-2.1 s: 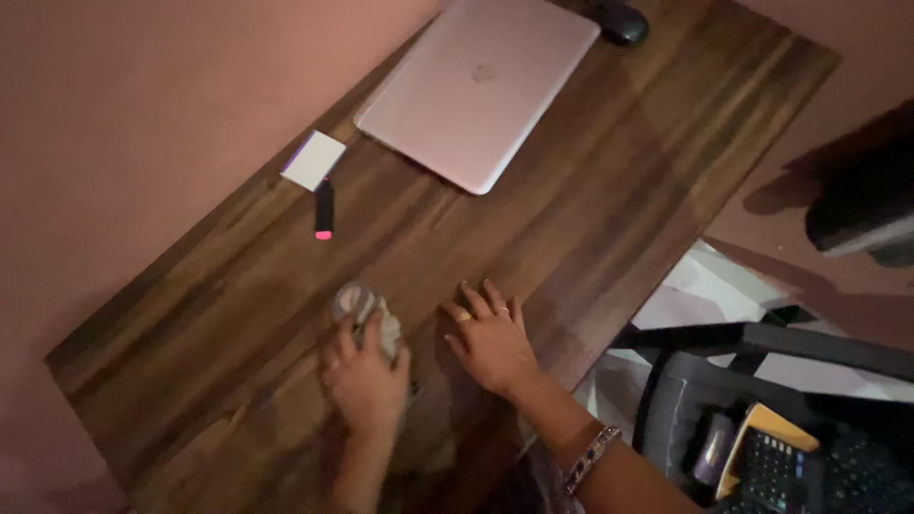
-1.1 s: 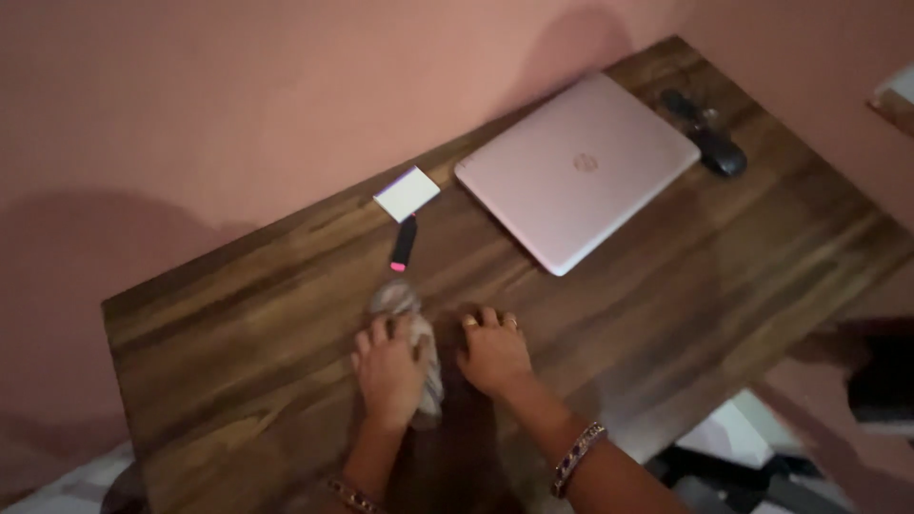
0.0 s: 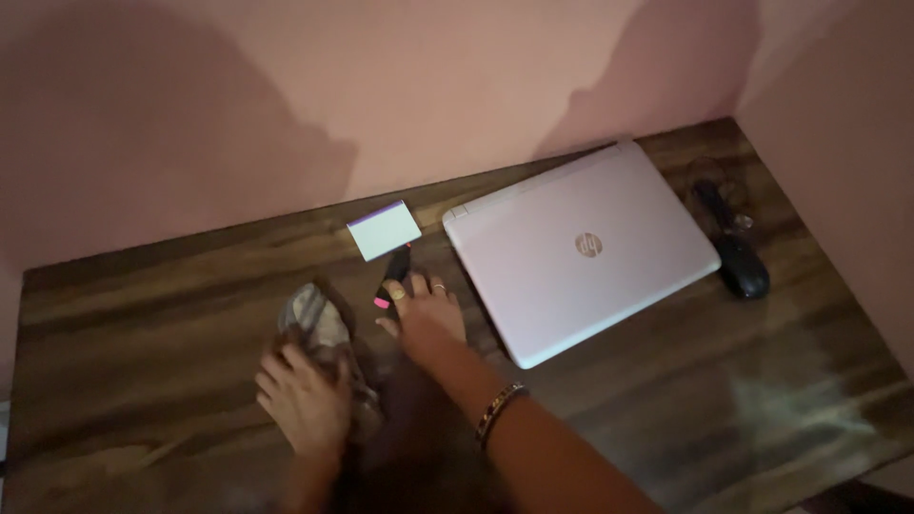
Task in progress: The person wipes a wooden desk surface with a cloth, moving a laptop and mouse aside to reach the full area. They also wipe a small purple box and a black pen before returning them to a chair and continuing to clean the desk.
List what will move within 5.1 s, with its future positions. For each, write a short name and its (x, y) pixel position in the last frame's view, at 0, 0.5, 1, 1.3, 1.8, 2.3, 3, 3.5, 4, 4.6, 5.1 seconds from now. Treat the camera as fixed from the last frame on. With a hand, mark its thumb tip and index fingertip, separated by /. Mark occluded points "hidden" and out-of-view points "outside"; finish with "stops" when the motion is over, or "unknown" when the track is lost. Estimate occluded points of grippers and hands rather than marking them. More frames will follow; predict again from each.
beige cleaning cloth: (327, 340) (329, 372) (297, 406) (256, 382) (298, 431) (308, 461) (308, 488) (312, 495) (338, 483) (346, 463) (346, 463)
black and pink highlighter pen: (393, 277) (377, 280) (363, 320) (298, 348) (346, 371) (320, 400) (329, 352) (343, 379) (400, 390) (449, 358) (461, 374)
small purple and white box: (384, 230) (384, 230) (384, 230) (384, 230) (384, 230) (384, 230) (384, 230) (384, 230) (384, 230) (396, 219) (389, 290)
left hand: (346, 358)/(296, 340) (321, 362)/(297, 359) (286, 377)/(294, 384) (273, 382)/(262, 370) (302, 422)/(292, 404) (322, 451)/(307, 422) (298, 428)/(305, 410) (303, 420)/(295, 401) (343, 407)/(340, 364) (409, 233)/(402, 185) (397, 316)/(391, 259)
right hand: (384, 324)/(392, 290) (375, 322)/(392, 263) (374, 306)/(359, 357) (313, 341)/(274, 351) (351, 370)/(330, 351) (370, 410)/(306, 363) (342, 390)/(344, 345) (331, 394)/(341, 367) (396, 377)/(402, 374) (448, 349)/(458, 341) (460, 365)/(463, 359)

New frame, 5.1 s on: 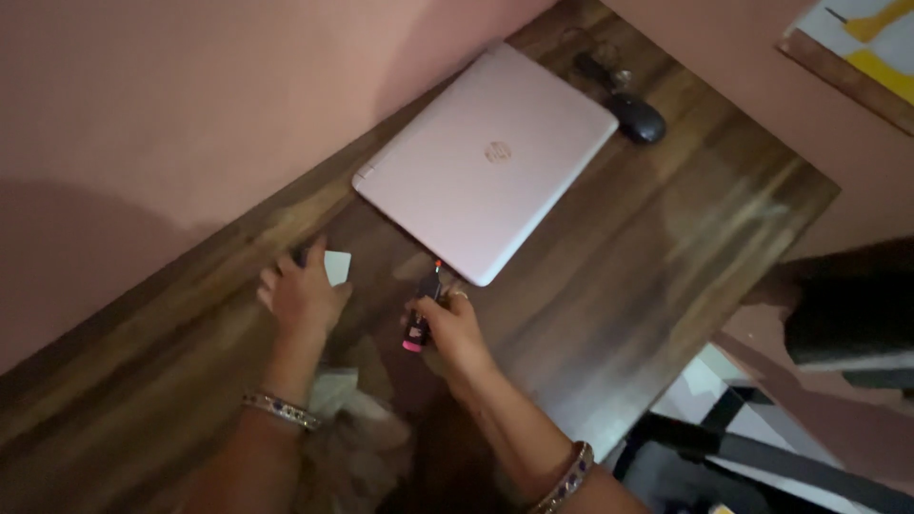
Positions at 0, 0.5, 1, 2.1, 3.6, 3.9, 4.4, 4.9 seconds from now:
beige cleaning cloth: (354, 433) (354, 433) (354, 433) hidden (323, 413) outside outside outside
black and pink highlighter pen: (423, 308) (492, 359) (687, 509) outside outside stops
small purple and white box: (327, 267) (426, 355) outside outside outside outside outside outside
left hand: (348, 291)/(318, 241) (430, 326)/(412, 305) (631, 483)/(621, 442) outside (344, 454)/(313, 409) outside/(312, 504) outside/(377, 500) outside/(382, 463)
right hand: (419, 302)/(420, 298) (491, 351)/(494, 341) outside/(682, 513) outside outside/(465, 482) (487, 469)/(446, 439) (470, 420)/(420, 419) (472, 447)/(414, 428)

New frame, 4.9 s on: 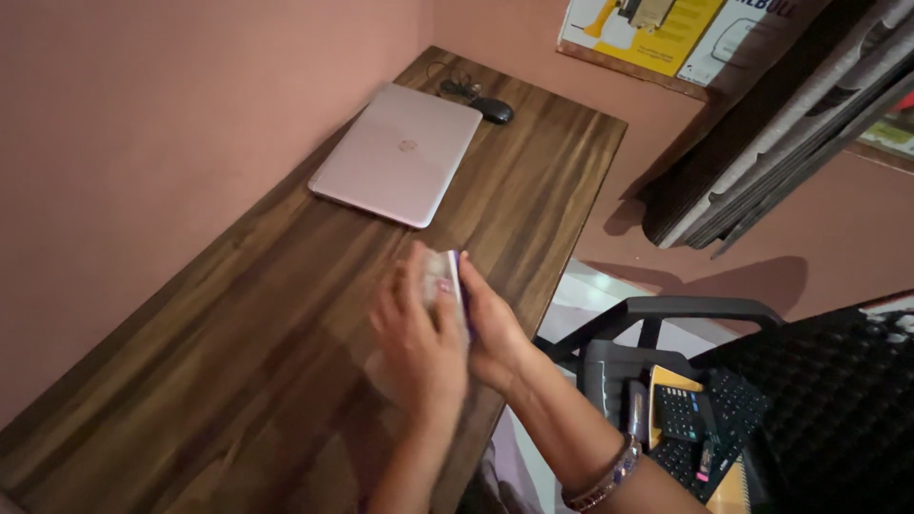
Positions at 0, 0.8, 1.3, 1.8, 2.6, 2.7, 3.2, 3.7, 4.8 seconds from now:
beige cleaning cloth: (433, 293) (418, 273) (431, 276) (403, 329) (478, 337) (483, 329) (505, 332) (451, 348) (449, 382)
small purple and white box: (456, 290) (451, 295) (456, 277) (469, 310) (488, 293) (498, 311) (501, 314) (504, 316) (522, 306)
left hand: (444, 286)/(415, 245) (420, 249)/(399, 207) (449, 269)/(411, 235) (428, 307)/(371, 291) (486, 328)/(481, 290) (492, 317)/(484, 284) (508, 354)/(519, 309) (455, 338)/(448, 299) (467, 337)/(456, 310)
right hand: (464, 259)/(425, 263) (455, 254)/(412, 258) (466, 255)/(430, 261) (466, 272)/(466, 272) (503, 271)/(467, 243) (501, 274)/(458, 255) (514, 270)/(483, 280) (519, 279)/(494, 275) (529, 289)/(521, 282)

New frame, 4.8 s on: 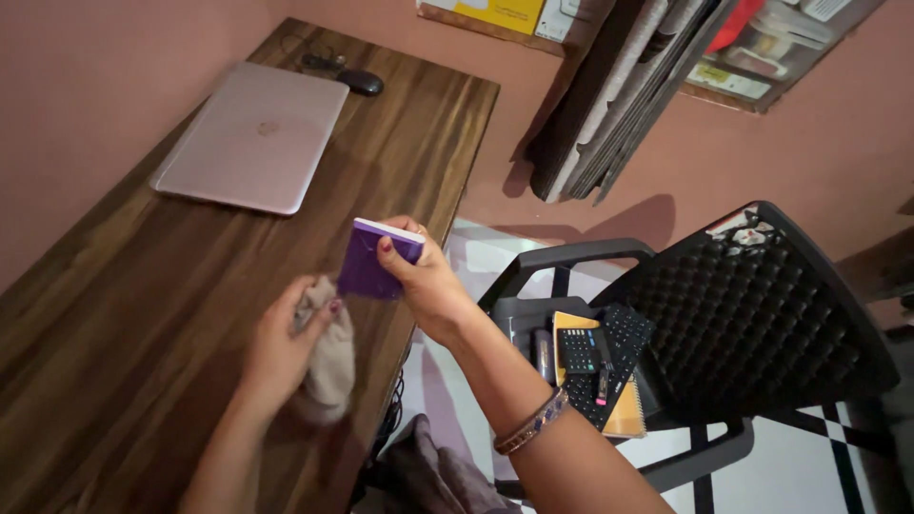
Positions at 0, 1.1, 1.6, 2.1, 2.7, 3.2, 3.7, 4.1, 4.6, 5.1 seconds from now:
beige cleaning cloth: (327, 350) (314, 306) (342, 318) (404, 297) (519, 347) (534, 377) (528, 384) (526, 392) (519, 382) (504, 383)
small purple and white box: (380, 260) (366, 257) (357, 260) (432, 252) (562, 314) (578, 358) (579, 362) (585, 356) (599, 351) (599, 351)
black calculator: (584, 348) (584, 348) (584, 348) (584, 348) (584, 348) (584, 348) (584, 348) (584, 348) (566, 315) (571, 315)
left hand: (336, 302)/(323, 277) (287, 266)/(285, 241) (320, 277)/(306, 258) (383, 265)/(369, 249) (517, 299)/(511, 295) (544, 352)/(529, 336) (539, 355)/(531, 346) (540, 364)/(529, 354) (539, 357)/(519, 333) (514, 365)/(494, 343)
right hand: (381, 241)/(378, 237) (368, 254)/(379, 231) (354, 266)/(385, 251) (431, 254)/(438, 245) (579, 327)/(568, 323) (584, 369)/(580, 365) (581, 376)/(595, 372) (584, 375)/(602, 370) (546, 335)/(545, 310) (539, 338)/(542, 318)

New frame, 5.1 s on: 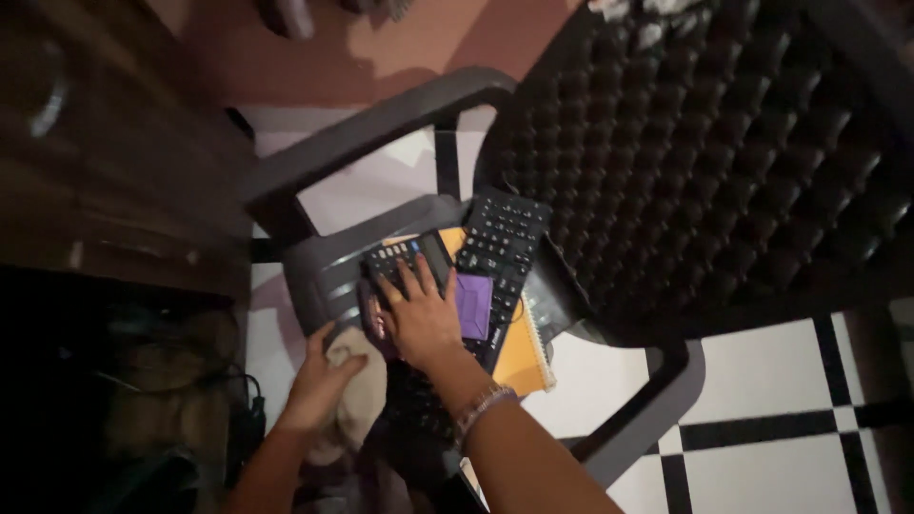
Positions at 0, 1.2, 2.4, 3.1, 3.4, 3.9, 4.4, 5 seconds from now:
beige cleaning cloth: (356, 388) outside outside outside outside outside outside outside
black calculator: (407, 268) outside hidden hidden hidden hidden hidden hidden
left hand: (361, 359)/(333, 327) outside outside outside outside outside outside outside

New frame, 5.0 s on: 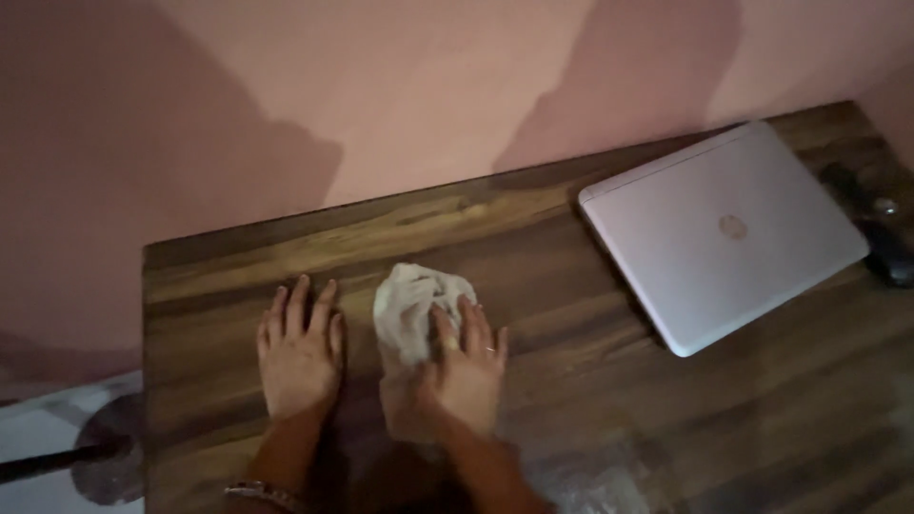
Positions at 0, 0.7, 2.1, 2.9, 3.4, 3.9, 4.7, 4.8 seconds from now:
beige cleaning cloth: (418, 336) (461, 247) (258, 473) outside (214, 509) (212, 425) outside outside
left hand: (339, 315)/(332, 280) (338, 322)/(321, 287) (275, 511)/(228, 477) outside (167, 467)/(210, 433) (208, 368)/(258, 358) (217, 466)/(257, 452) (212, 509)/(252, 493)
right hand: (420, 350)/(435, 298) (428, 238)/(458, 203) (281, 459)/(258, 433) (250, 484)/(248, 445) (212, 461)/(214, 414) (208, 462)/(209, 405) (204, 438)/(210, 384) (196, 422)/(200, 368)

